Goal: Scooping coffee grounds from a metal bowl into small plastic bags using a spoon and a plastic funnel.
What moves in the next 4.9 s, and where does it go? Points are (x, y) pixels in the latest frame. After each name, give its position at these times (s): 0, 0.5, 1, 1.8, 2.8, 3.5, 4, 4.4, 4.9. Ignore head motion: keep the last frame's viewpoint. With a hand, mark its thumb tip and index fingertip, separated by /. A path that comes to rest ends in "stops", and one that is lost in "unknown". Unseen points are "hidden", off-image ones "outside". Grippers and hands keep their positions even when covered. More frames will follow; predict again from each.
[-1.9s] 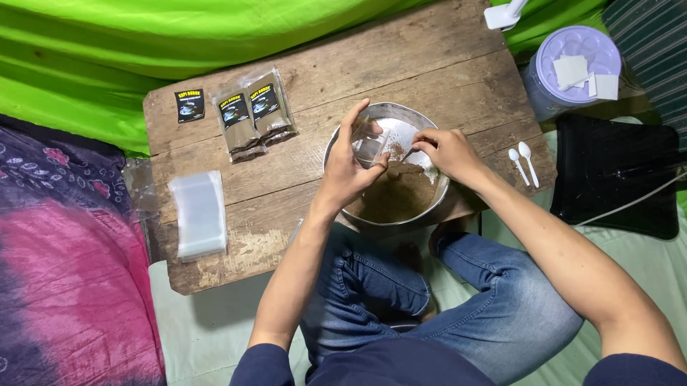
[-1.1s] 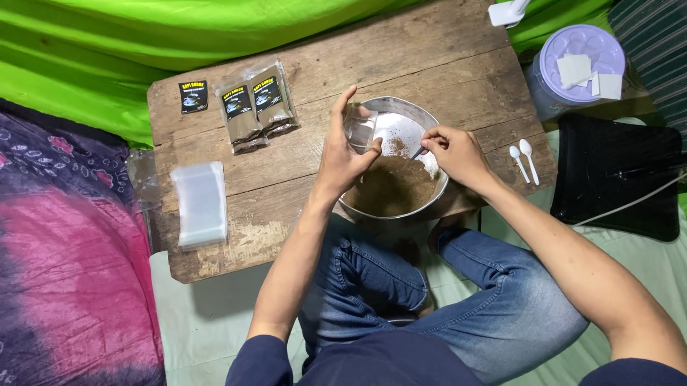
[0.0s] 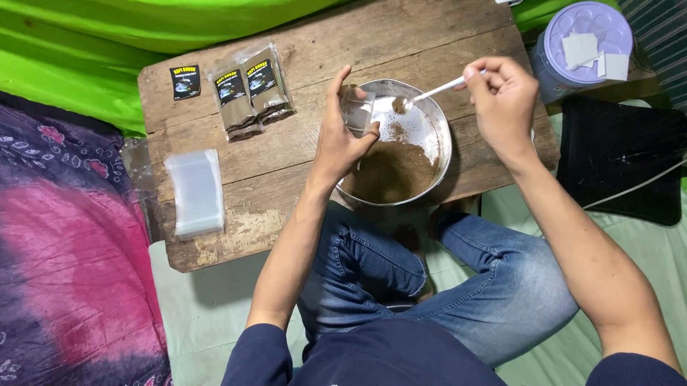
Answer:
clear plastic bag of coffee grounds: (357, 110) (369, 117) (367, 115) (363, 114) (390, 78) (394, 104) (389, 127) (404, 89) (388, 104)
green-handled spoon: (429, 93) (390, 99) (399, 144) (407, 188) stops
left hand: (377, 127)/(347, 68) (384, 137)/(360, 73) (385, 130)/(357, 69) (390, 127)/(355, 67) (396, 137)/(383, 97) (399, 148)/(385, 130) (394, 146)/(385, 130) (394, 142)/(389, 134) (388, 136)/(381, 122)
right hand: (468, 74)/(467, 67) (415, 97)/(415, 88) (426, 158)/(417, 153) (400, 198)/(397, 150) (389, 144)/(391, 131) (384, 156)/(383, 113) (379, 160)/(373, 112) (394, 159)/(391, 126) (396, 139)/(394, 123)

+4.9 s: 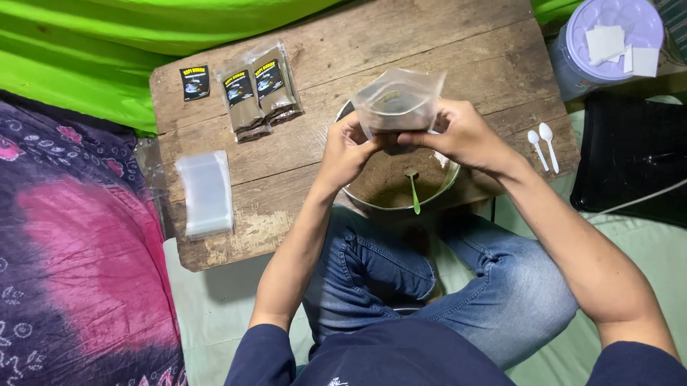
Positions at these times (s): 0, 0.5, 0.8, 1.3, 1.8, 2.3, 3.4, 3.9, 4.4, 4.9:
clear plastic bag of coffee grounds: (396, 107) (391, 114) (392, 114) (393, 114) (392, 118) (395, 118) (414, 77) (414, 74) (406, 67) (403, 106)
left hand: (396, 139)/(389, 125) (399, 139)/(395, 127) (395, 140)/(388, 126) (395, 134)/(392, 120) (393, 131)/(392, 116) (404, 145)/(384, 98) (396, 141)/(389, 93) (389, 138)/(380, 100) (397, 142)/(384, 98) (395, 146)/(388, 102)
right hand: (404, 142)/(401, 126) (399, 150)/(395, 99) (406, 141)/(401, 127) (404, 140)/(405, 140) (400, 136)/(395, 140) (411, 117)/(402, 120) (396, 156)/(408, 129) (394, 155)/(402, 139) (398, 144)/(400, 126) (392, 153)/(386, 126)

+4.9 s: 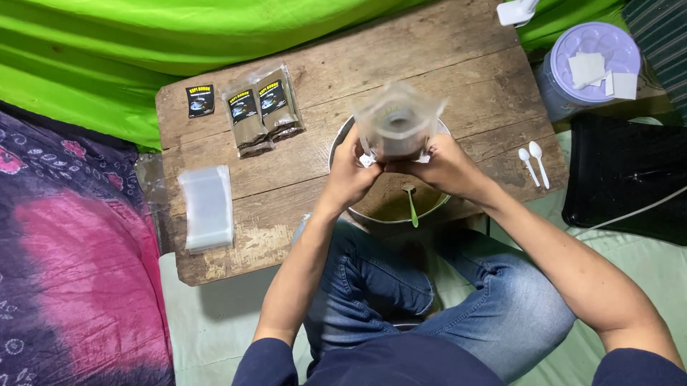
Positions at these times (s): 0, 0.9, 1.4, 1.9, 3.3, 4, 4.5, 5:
clear plastic bag of coffee grounds: (397, 124) (390, 156) (397, 163) (395, 139) (390, 144) (386, 135) (383, 150) (388, 132)
left hand: (390, 162)/(383, 120) (391, 160)/(391, 116) (396, 157)/(370, 109) (401, 163)/(383, 113) (393, 159)/(380, 114) (382, 153)/(379, 117) (395, 154)/(384, 119) (388, 152)/(379, 115)
right hand: (388, 169)/(382, 143) (386, 166)/(380, 141) (394, 163)/(378, 135) (389, 179)/(379, 128) (388, 177)/(384, 113) (389, 174)/(386, 113) (402, 163)/(384, 127) (398, 151)/(391, 144)

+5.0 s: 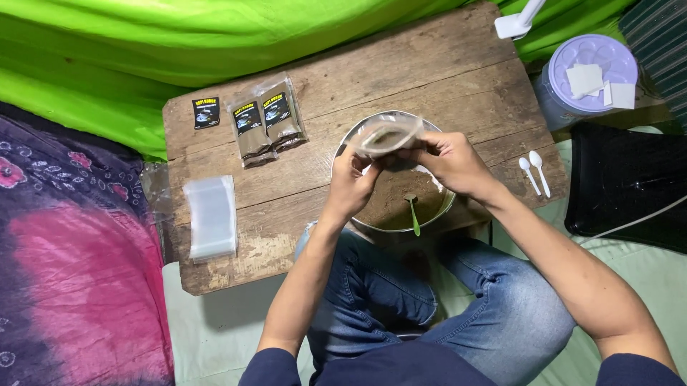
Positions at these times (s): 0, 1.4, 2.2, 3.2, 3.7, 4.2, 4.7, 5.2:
clear plastic bag of coffee grounds: (389, 142) (391, 142) (396, 154) (392, 161) (395, 157) (396, 152) (397, 154) (391, 146)
left hand: (388, 161)/(379, 124) (392, 159)/(388, 150) (396, 166)/(393, 155) (388, 165)/(384, 159) (398, 165)/(398, 154) (397, 163)/(397, 158) (392, 161)/(394, 158) (369, 143)/(382, 136)
right hand: (399, 160)/(391, 153) (403, 155)/(398, 153) (401, 167)/(397, 156) (402, 163)/(397, 153) (401, 160)/(400, 148) (403, 166)/(398, 158) (405, 162)/(402, 159) (415, 136)/(409, 134)

